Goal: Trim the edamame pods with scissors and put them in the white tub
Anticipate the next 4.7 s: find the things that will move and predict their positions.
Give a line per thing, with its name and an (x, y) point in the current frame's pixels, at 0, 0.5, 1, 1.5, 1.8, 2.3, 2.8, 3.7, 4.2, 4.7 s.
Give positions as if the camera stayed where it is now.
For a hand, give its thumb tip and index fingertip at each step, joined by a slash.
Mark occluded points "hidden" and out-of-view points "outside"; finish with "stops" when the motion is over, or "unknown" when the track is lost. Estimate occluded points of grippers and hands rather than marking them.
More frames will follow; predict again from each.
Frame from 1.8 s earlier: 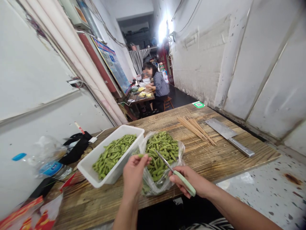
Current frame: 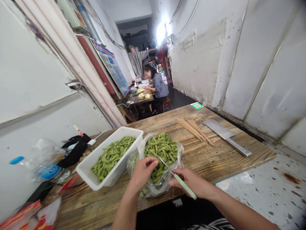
scissors with pale green handles: (175, 175) (177, 173) (175, 172) (174, 171) (175, 169) (178, 170) (176, 171) (175, 177) (171, 176) (176, 167)
green edamame pod: (154, 162) (149, 156) (156, 163) (138, 161) hidden hidden hidden hidden hidden hidden
green edamame pod: hidden hidden hidden hidden hidden hidden (155, 159) (147, 155) (150, 158) hidden
left hand: (159, 161)/(159, 162) (153, 156)/(151, 155) (158, 159)/(155, 163) (137, 158)/(134, 160) (134, 150)/(136, 148) (152, 154)/(155, 152) (159, 159)/(159, 158) (153, 154)/(147, 159) (156, 157)/(148, 164) unknown
right hand: (167, 185)/(174, 184) (172, 178)/(172, 181) (170, 178)/(168, 180) (168, 177)/(171, 179) (169, 173)/(171, 176) (173, 175)/(174, 177) (171, 174)/(174, 178) (170, 181)/(170, 185) (165, 179)/(167, 185) (170, 169)/(173, 176)

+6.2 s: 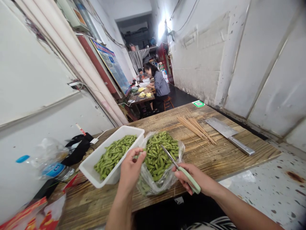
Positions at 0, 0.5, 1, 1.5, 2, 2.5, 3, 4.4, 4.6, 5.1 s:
scissors with pale green handles: (179, 168) (177, 175) (175, 173) (175, 168) (178, 167) (179, 172) (175, 172) (174, 172) (175, 171) (178, 170)
green edamame pod: (141, 152) (152, 155) (156, 157) (137, 156) hidden hidden hidden hidden hidden hidden
green edamame pod: hidden hidden hidden hidden hidden (154, 152) (156, 158) (158, 164) (145, 161) hidden
left hand: (146, 152)/(144, 150) (152, 156)/(148, 162) (156, 160)/(152, 167) (134, 159)/(130, 163) (152, 156)/(156, 157) (157, 152)/(156, 152) (160, 157)/(160, 159) (160, 159)/(157, 163) (143, 157)/(140, 159) (153, 162)/(157, 159)
right hand: (174, 172)/(173, 174) (171, 179)/(169, 181) (169, 176)/(168, 180) (169, 171)/(170, 175) (172, 170)/(171, 172) (174, 177)/(173, 178) (169, 181)/(172, 181) (167, 177)/(171, 180) (169, 175)/(172, 178) (172, 173)/(172, 175)

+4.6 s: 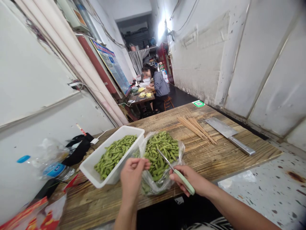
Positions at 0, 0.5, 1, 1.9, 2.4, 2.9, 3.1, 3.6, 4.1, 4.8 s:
scissors with pale green handles: (175, 171) (177, 169) (176, 175) (176, 169) (173, 174) (176, 168) (182, 167) (193, 155) (195, 153) (194, 152)
green edamame pod: hidden hidden (155, 157) (149, 154) (151, 158) (120, 158) hidden hidden hidden hidden
left hand: (143, 156)/(140, 159) (153, 161)/(157, 159) (157, 158)/(158, 156) (152, 155)/(152, 154) (155, 158)/(152, 158) (122, 156)/(120, 154) (108, 152)/(100, 146) (121, 148)/(122, 144) (111, 150)/(110, 146) (114, 150)/(110, 149)
right hand: (169, 175)/(172, 177) (171, 173)/(172, 175) (171, 182)/(171, 182) (169, 174)/(171, 177) (167, 180)/(168, 181) (169, 174)/(170, 174) (176, 170)/(174, 169) (186, 156)/(186, 155) (191, 154)/(190, 155) (190, 155)/(189, 155)

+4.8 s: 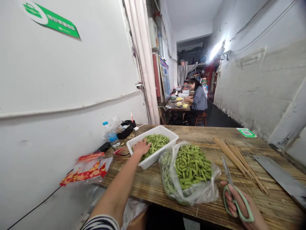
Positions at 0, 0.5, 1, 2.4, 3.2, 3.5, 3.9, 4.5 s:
scissors with pale green handles: (231, 185) (231, 185) (231, 186) (208, 195) (207, 197) (206, 199) (212, 195) (214, 197)
green edamame pod: hidden hidden hidden (189, 169) (189, 175) (189, 178) (184, 171) hidden
left hand: (150, 142)/(146, 141) (153, 145)/(151, 143) (167, 152)/(167, 149) (196, 171)/(190, 170) (195, 175)/(190, 184) (195, 177)/(192, 186) (188, 173)/(186, 171) (191, 177)/(186, 178)
right hand: (227, 185)/(223, 185) (227, 186)/(223, 185) (227, 186)/(222, 184) (200, 201)/(202, 201) (201, 208)/(198, 197) (199, 206)/(202, 206) (204, 199)/(205, 200) (208, 201)/(206, 200)

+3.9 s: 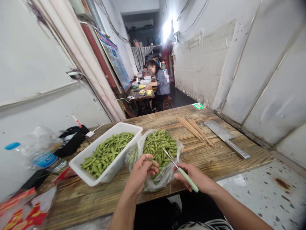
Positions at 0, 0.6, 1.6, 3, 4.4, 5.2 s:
scissors with pale green handles: (179, 169) (180, 170) (183, 168) (174, 172) (171, 171) (177, 168)
left hand: (155, 161)/(154, 160) (161, 161)/(157, 164) (162, 149)/(160, 156) (159, 153)/(158, 155) (155, 156)/(151, 159) (160, 160)/(159, 158)
right hand: (172, 176)/(174, 176) (175, 177)/(175, 176) (178, 172)/(177, 173) (168, 181)/(169, 177) (165, 179)/(168, 180) (171, 174)/(173, 175)

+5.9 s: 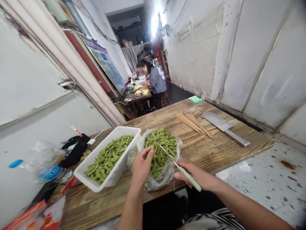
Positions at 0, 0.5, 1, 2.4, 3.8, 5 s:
scissors with pale green handles: (179, 167) (174, 167) (173, 167) (177, 164) (175, 169) (174, 168)
green edamame pod: (152, 151) (153, 155) (155, 159) hidden hidden hidden
left hand: (154, 150)/(154, 147) (157, 155)/(156, 153) (158, 158)/(156, 156) (122, 151)/(117, 149) (160, 159)/(162, 159) (158, 155)/(155, 158)
right hand: (174, 176)/(174, 174) (168, 175)/(170, 175) (167, 173)/(171, 174) (171, 169)/(172, 171) (170, 180)/(171, 176) (169, 172)/(169, 175)

